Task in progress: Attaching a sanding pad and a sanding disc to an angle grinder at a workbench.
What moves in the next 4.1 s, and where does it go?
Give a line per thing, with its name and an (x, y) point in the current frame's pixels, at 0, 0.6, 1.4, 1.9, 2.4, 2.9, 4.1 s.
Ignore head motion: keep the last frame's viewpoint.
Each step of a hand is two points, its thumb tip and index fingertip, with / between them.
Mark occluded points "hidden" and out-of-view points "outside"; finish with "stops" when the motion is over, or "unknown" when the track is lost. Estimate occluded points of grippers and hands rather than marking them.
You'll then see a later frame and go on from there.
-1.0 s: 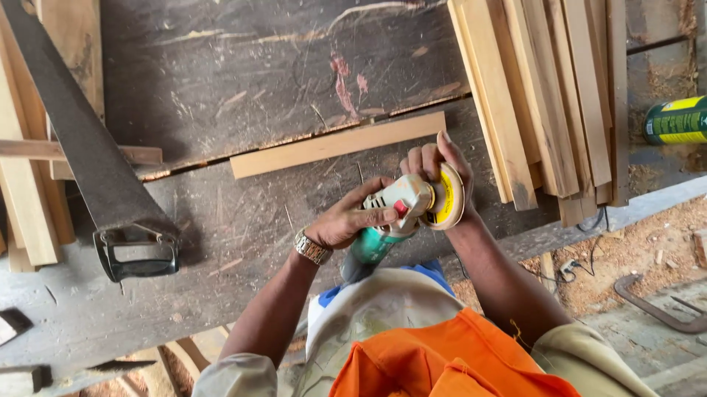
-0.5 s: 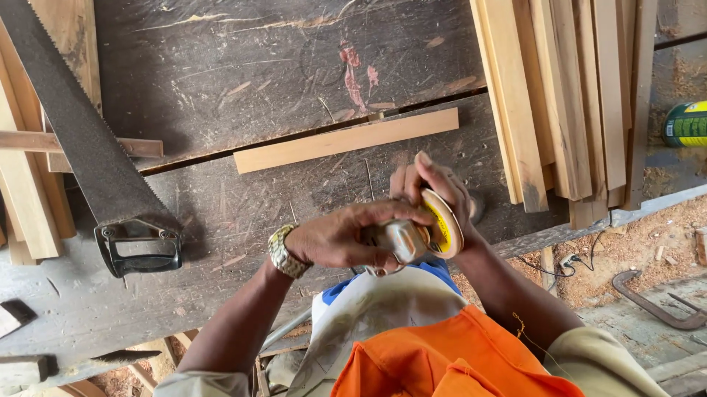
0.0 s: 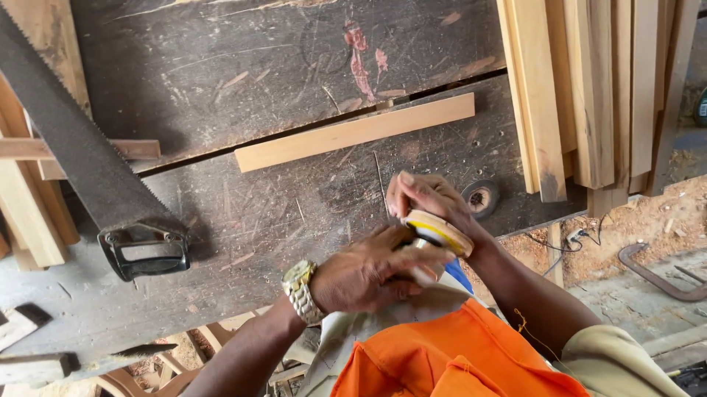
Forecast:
green and silver angle grinder: (420, 260) (388, 220) (372, 203) (387, 211) stops
yellow round sanding pad: (440, 233) (434, 196) (427, 196) (423, 196) (429, 198) stops
left hand: (421, 299)/(445, 261) (417, 270)/(435, 246) (414, 257)/(432, 226) (417, 258)/(447, 234) (415, 264)/(440, 241) (414, 260)/(443, 236) (409, 264)/(434, 242)
right hand: (411, 174)/(409, 216) (418, 162)/(405, 203) (408, 229)/(421, 213) (417, 173)/(397, 204) (390, 181)/(395, 213) (392, 146)/(404, 204) (400, 166)/(427, 204)

